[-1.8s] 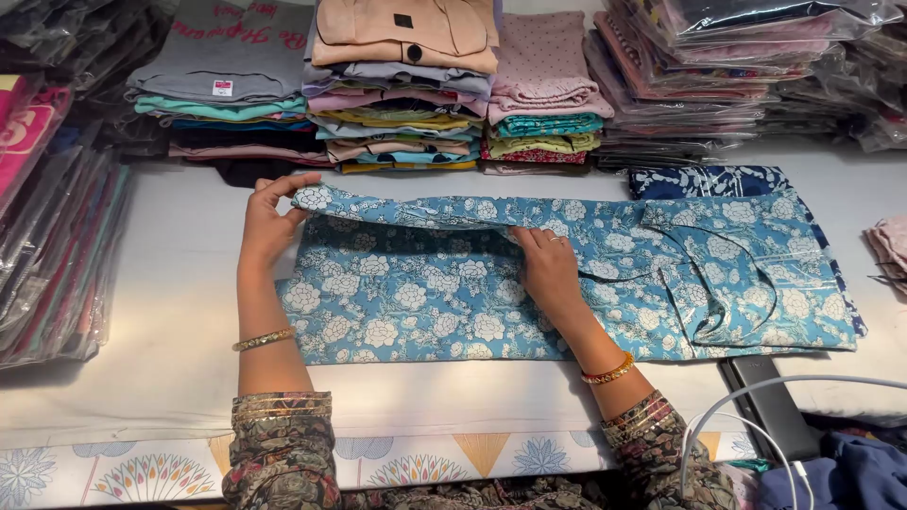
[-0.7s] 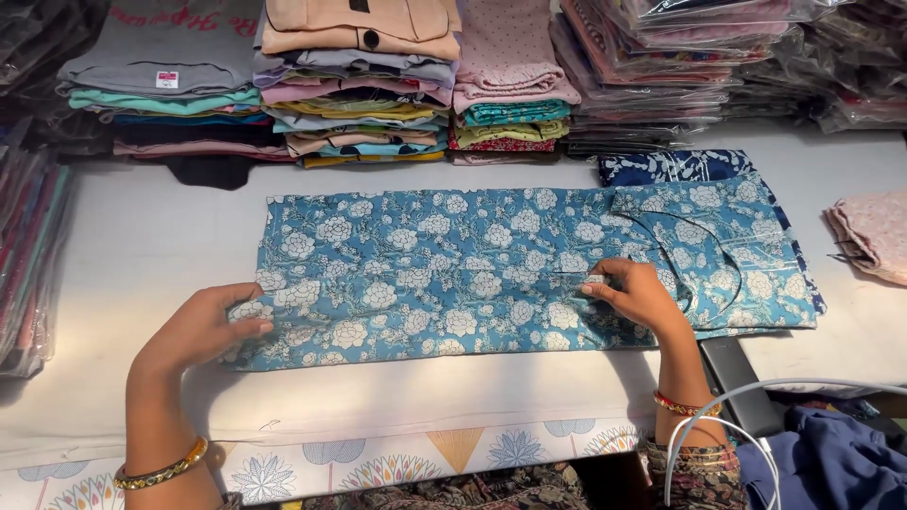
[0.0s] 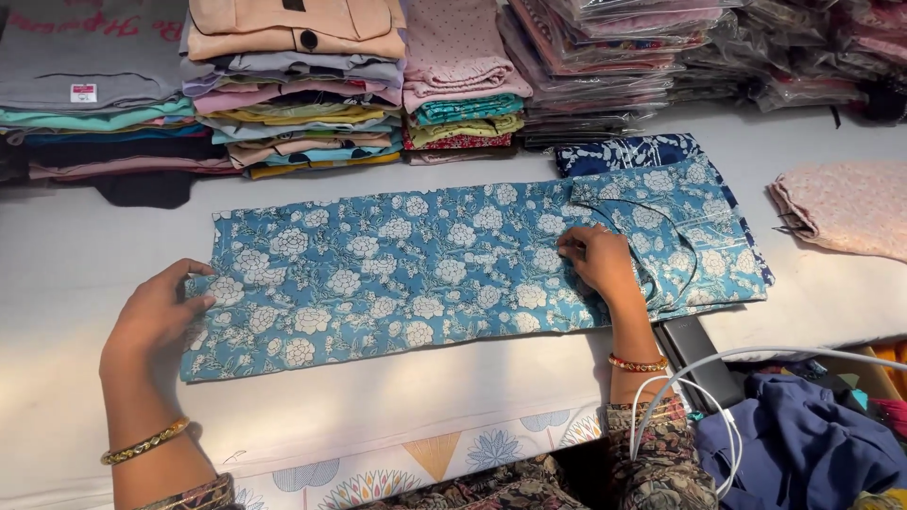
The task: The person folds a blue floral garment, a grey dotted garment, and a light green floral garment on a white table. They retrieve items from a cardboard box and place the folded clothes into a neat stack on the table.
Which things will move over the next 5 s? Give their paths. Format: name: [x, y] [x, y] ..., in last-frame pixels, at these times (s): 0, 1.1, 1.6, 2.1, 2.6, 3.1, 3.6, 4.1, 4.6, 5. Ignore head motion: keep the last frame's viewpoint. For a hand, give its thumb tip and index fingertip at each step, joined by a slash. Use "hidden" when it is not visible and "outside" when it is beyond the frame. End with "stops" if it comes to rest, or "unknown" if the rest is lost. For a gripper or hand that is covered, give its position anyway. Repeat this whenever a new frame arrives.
light blue floral garment: [479, 264] [509, 254] [498, 252] [494, 255] [500, 252] [556, 252] [547, 258] [515, 263] [497, 266] [364, 273]
left hand: [213, 300]/[209, 275] [233, 216]/[221, 202] [343, 250]/[341, 216] [199, 263]/[173, 256] [232, 265]/[204, 234] [429, 249]/[411, 189] [337, 262]/[293, 221] [343, 291]/[339, 241] [307, 287]/[299, 220] [114, 318]/[101, 252]
right hand: [559, 255]/[560, 245] [473, 293]/[466, 251] [474, 292]/[465, 251] [476, 288]/[467, 248] [479, 289]/[472, 250] [480, 293]/[472, 254] [473, 298]/[465, 258] [709, 230]/[735, 221] [698, 214]/[720, 215] [601, 211]/[611, 213]

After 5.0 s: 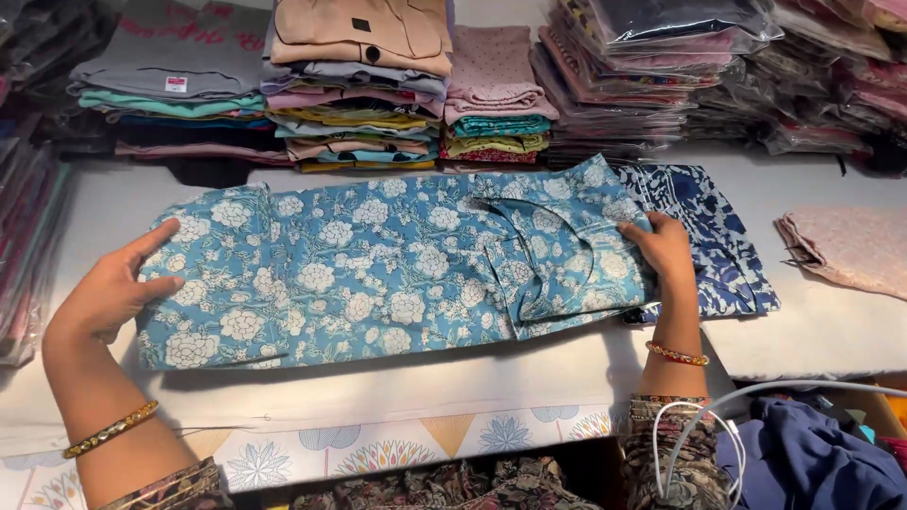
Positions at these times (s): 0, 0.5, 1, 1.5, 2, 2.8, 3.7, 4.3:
light blue floral garment: [404, 265] [411, 284] [416, 285] [494, 276] [501, 277] [485, 275] [405, 293] [379, 296]
left hand: [182, 283]/[176, 226] [298, 254]/[275, 217] [175, 310]/[124, 287] [433, 273]/[422, 216] [466, 265]/[466, 238] [353, 252]/[324, 212] [321, 276]/[318, 238] [393, 245]/[386, 226]
right hand: [621, 227]/[630, 231] [543, 253]/[553, 226] [515, 269]/[524, 231] [535, 257]/[540, 231] [538, 258]/[535, 243] [554, 289]/[547, 269] [470, 335]/[445, 304] [500, 313]/[488, 284]

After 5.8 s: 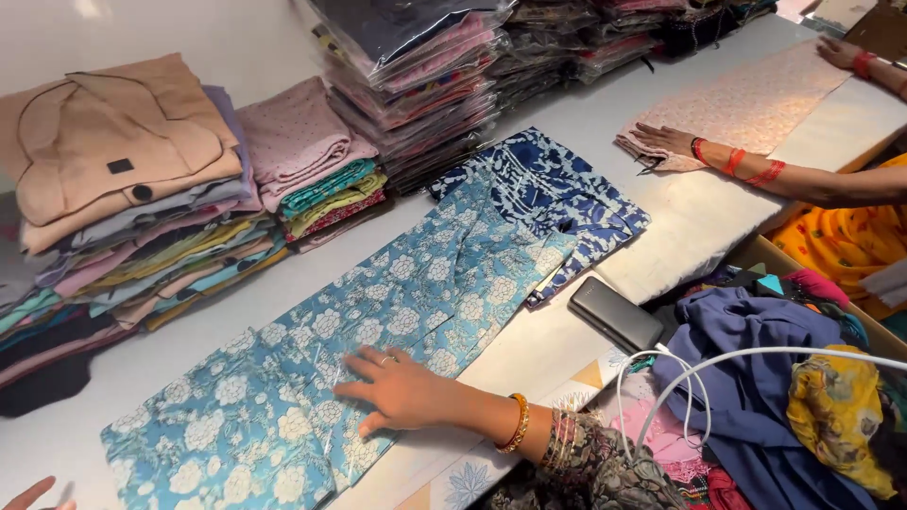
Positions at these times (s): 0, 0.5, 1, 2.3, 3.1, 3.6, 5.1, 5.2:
light blue floral garment: [340, 340] [376, 342] [368, 345] [369, 339] [365, 344] [373, 337] [398, 324] [390, 332]
left hand: [98, 471]/[79, 450] [60, 503]/[53, 481] [70, 484]/[55, 468] [247, 376]/[250, 381] [315, 371]/[306, 333] [253, 376]/[231, 335] [200, 377]/[169, 373] [199, 391]/[155, 377]
right hand: [361, 437]/[337, 389] [284, 407]/[272, 361] [259, 406]/[233, 364] [308, 402]/[296, 389] [380, 282]/[364, 259] [308, 389]/[298, 335] [346, 316]/[336, 294] [344, 326]/[337, 289]

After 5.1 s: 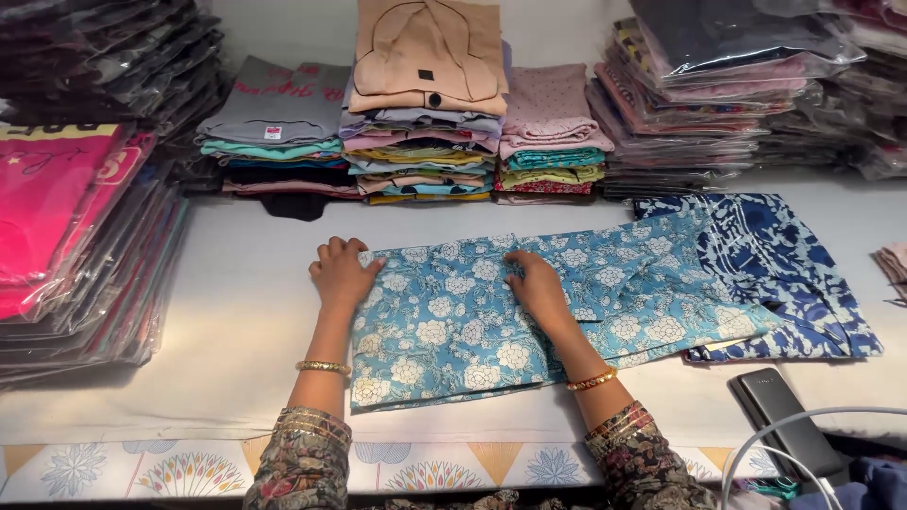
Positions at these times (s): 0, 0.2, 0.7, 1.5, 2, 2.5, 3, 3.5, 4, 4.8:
light blue floral garment: [546, 309] [538, 311] [482, 287] [470, 308] [479, 336] [513, 321] [518, 312] [517, 318] [613, 172] [530, 303]
left hand: [381, 260]/[363, 246] [374, 271]/[353, 243] [364, 301]/[352, 258] [314, 328]/[305, 273] [375, 266]/[381, 214] [549, 232]/[552, 216] [545, 225]/[542, 188] [551, 250]/[545, 215] [534, 135]/[536, 38] [480, 223]/[478, 208]
right hand: [507, 278]/[509, 255] [507, 284]/[517, 251] [666, 481]/outside [426, 432]/[418, 369] [459, 430]/[443, 407] [620, 373]/[659, 339] [619, 295]/[632, 297] [604, 328]/[627, 300] [709, 194]/[752, 151] [624, 258]/[632, 242]

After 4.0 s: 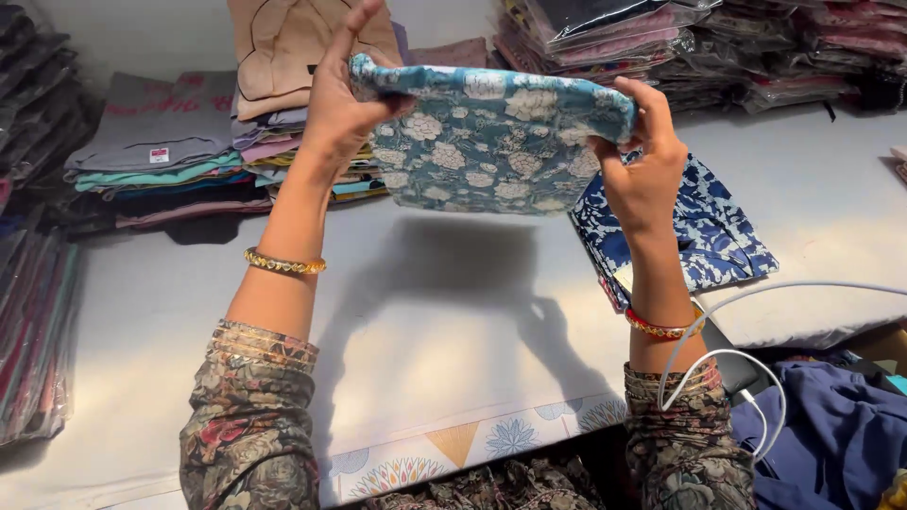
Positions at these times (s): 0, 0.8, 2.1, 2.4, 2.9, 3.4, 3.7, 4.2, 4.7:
light blue floral garment: [489, 139] [459, 283] [461, 280] [457, 281] [459, 280] [460, 287] stops
left hand: [410, 115]/[386, 14] [398, 214]/[393, 199] [398, 274]/[400, 240] [388, 297]/[394, 262] [376, 332]/[406, 313] [357, 350]/[400, 336] [413, 282]/[426, 273] [473, 255]/[473, 222] [500, 273]/[501, 234]
right hand: [585, 145]/[611, 97] [539, 221]/[544, 204] [532, 294]/[543, 258] [533, 316]/[542, 277] [542, 337]/[533, 319] [533, 368]/[528, 356] [524, 295]/[531, 274] [477, 249]/[489, 219] [555, 240]/[552, 216]

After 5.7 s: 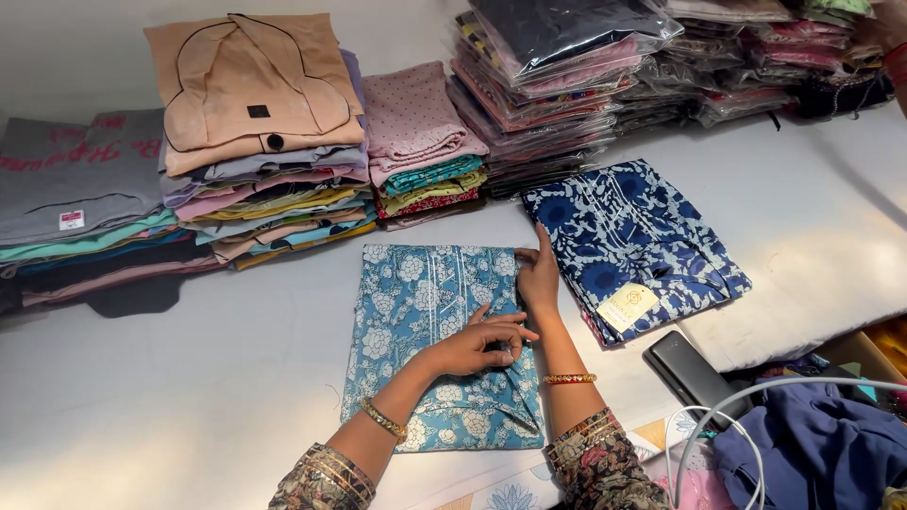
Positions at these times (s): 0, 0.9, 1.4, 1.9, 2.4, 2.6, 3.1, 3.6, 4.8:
light blue floral garment: [442, 344] [434, 338] [433, 338] [435, 338] [643, 207] [645, 198] [624, 241] [624, 248] [614, 230]
left hand: [515, 366]/[514, 360] [477, 460]/[514, 423] [361, 349]/[344, 312] [366, 345]/[355, 296] [562, 206]/[550, 153] [593, 240]/[577, 196] [591, 287]/[576, 245] [548, 224]/[537, 196] [645, 432]/[644, 422]
right hand: [529, 269]/[538, 223] [526, 273]/[521, 243] [496, 356]/[508, 308] [505, 350]/[497, 302] [712, 195]/[711, 130] [718, 208]/[713, 167] [687, 230]/[688, 197] [664, 205]/[671, 182] [653, 229]/[682, 189]

